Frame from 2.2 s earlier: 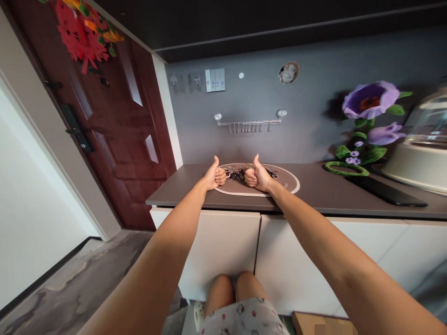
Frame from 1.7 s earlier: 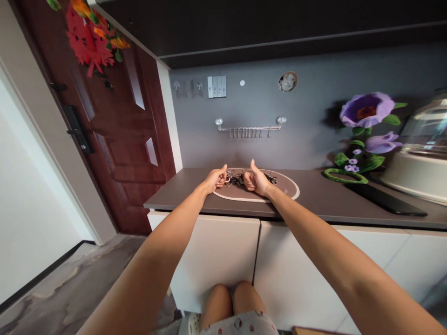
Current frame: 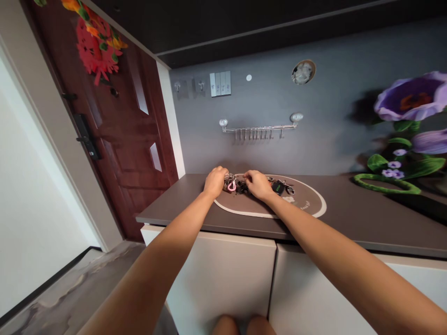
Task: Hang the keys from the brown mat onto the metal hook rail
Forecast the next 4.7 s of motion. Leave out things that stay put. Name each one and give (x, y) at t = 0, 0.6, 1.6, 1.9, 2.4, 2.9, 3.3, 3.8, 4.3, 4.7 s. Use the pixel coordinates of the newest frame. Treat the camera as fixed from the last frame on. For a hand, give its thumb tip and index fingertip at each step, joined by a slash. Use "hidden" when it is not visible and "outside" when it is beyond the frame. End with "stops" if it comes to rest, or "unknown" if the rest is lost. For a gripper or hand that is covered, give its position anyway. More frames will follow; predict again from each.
keys with brown strap: (228, 180) (227, 174) (229, 175) (230, 177) (233, 173) (233, 155) (232, 148) (232, 148) (233, 150) (234, 153)
left hand: (225, 175)/(228, 176) (223, 165)/(226, 167) (227, 165)/(229, 168) (226, 167)/(229, 170) (226, 170)/(228, 174) (222, 168)/(225, 172) (224, 169)/(226, 174) (224, 169)/(226, 174) (224, 170)/(226, 175) (226, 174)/(228, 177)
right hand: (247, 179)/(243, 178) (239, 176)/(237, 171) (235, 180)/(232, 179) (236, 179)/(236, 180) (239, 171)/(240, 172) (241, 143)/(240, 146) (241, 137)/(239, 138) (242, 138)/(239, 138) (241, 141)/(238, 140) (245, 148)/(243, 144)

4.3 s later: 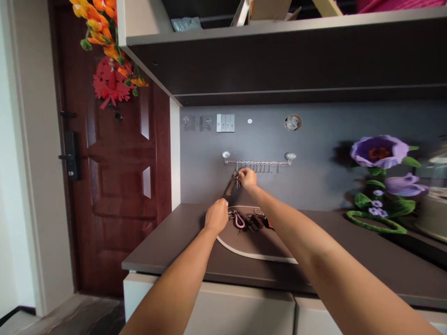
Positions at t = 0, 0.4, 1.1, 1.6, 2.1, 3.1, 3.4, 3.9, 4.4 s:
keys with pink loop: (239, 220) (239, 220) (239, 220) (237, 221) (236, 212) (234, 205) (235, 205) (245, 213) (242, 211)
left hand: (226, 202)/(227, 208) (228, 206)/(229, 209) (237, 216)/(233, 220) (233, 221)/(230, 225) (232, 210)/(230, 216) (227, 202)/(235, 198) (227, 202)/(236, 200) (230, 200)/(232, 208) (234, 208)/(235, 213)
right hand: (240, 173)/(238, 172) (245, 180)/(243, 176) (248, 212)/(242, 209) (246, 212)/(241, 210) (246, 212)/(241, 208) (247, 203)/(244, 204) (249, 200)/(247, 203) (251, 200)/(249, 202) (250, 196)/(249, 199)

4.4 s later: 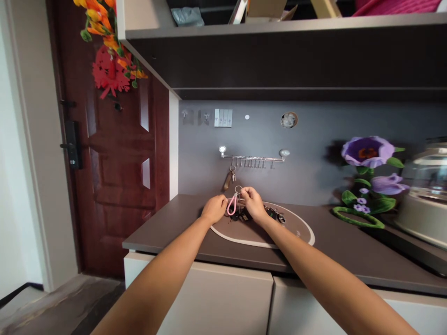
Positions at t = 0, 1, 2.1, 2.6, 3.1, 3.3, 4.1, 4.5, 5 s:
keys with pink loop: (233, 202) (232, 174) (233, 178) stops
black-headed keys: hidden hidden hidden hidden (232, 215) (232, 215) (231, 213) (230, 209) (231, 203)
left hand: (227, 199)/(228, 205) (225, 198)/(225, 203) (225, 200)/(225, 205) (226, 202)/(228, 205) (228, 210)/(232, 209) (228, 212)/(234, 212) (229, 210)/(228, 212) (228, 203)/(228, 207) (228, 196)/(227, 198)
right hand: (242, 189)/(242, 192) (240, 167)/(239, 166) (241, 173)/(238, 173) (240, 182)/(238, 178) (243, 207)/(238, 203) (242, 208)/(237, 205) (241, 207)/(237, 206) (239, 207)/(236, 205) (236, 204)/(233, 204)

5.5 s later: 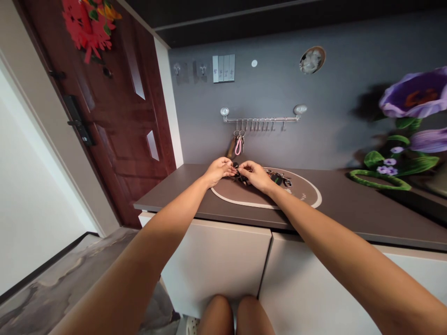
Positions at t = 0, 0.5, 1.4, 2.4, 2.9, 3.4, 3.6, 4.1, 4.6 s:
black-headed keys: (235, 167) (237, 166) (245, 165) (247, 134) (247, 136) stops
left hand: (233, 161)/(231, 164) (232, 163)/(230, 162) (233, 170)/(234, 172) (236, 173)/(235, 178) (236, 174)/(236, 178) (235, 174)/(234, 178) (235, 174)/(235, 179) (234, 174)/(235, 177) (239, 181)/(235, 181)
right hand: (238, 169)/(239, 170) (242, 164)/(244, 167) (248, 159)/(250, 162) (251, 129)/(250, 128) (251, 130)/(250, 130) (250, 135)/(249, 135) (250, 139)/(248, 137) (250, 155)/(248, 151) (252, 170)/(247, 168)

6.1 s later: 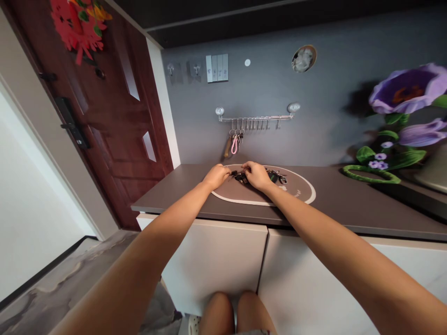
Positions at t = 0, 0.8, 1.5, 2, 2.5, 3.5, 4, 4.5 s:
black-headed keys: (234, 174) (237, 167) (238, 166) (242, 163) (247, 137) stops
left hand: (229, 174)/(232, 176) (231, 166)/(235, 167) (227, 166)/(231, 167) (226, 166)/(230, 169) (221, 168)/(222, 169) (221, 168)/(222, 171) (217, 169)/(220, 171) (222, 173)/(222, 172)
right hand: (246, 170)/(241, 167) (240, 169)/(241, 169) (244, 164)/(244, 166) (245, 159)/(245, 162) (250, 132)/(252, 135) (251, 129)/(250, 130) (251, 132)/(251, 134) (251, 142)/(250, 140)

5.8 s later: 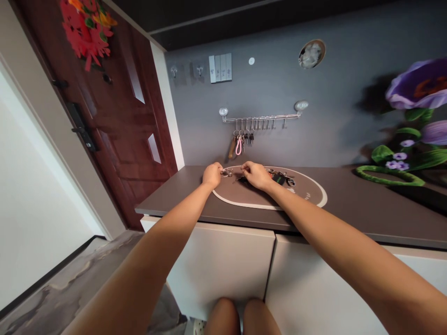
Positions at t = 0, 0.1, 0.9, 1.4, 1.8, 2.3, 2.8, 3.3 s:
silver keys: (226, 173) (226, 172) (230, 164) (233, 164) (240, 162) (250, 158) (257, 138) (256, 136)
left hand: (220, 169)/(223, 171) (220, 167)/(223, 170) (225, 156)/(227, 158) (224, 156)/(226, 158) (234, 166)/(235, 166) (237, 171)/(239, 172) (229, 171)/(232, 173) (228, 170)/(230, 172)
right hand: (243, 170)/(241, 170) (243, 170)/(240, 170) (236, 169)/(236, 169) (241, 163)/(240, 166) (247, 157)/(247, 161) (253, 152)/(253, 155) (261, 128)/(262, 130) (259, 128)/(260, 128)

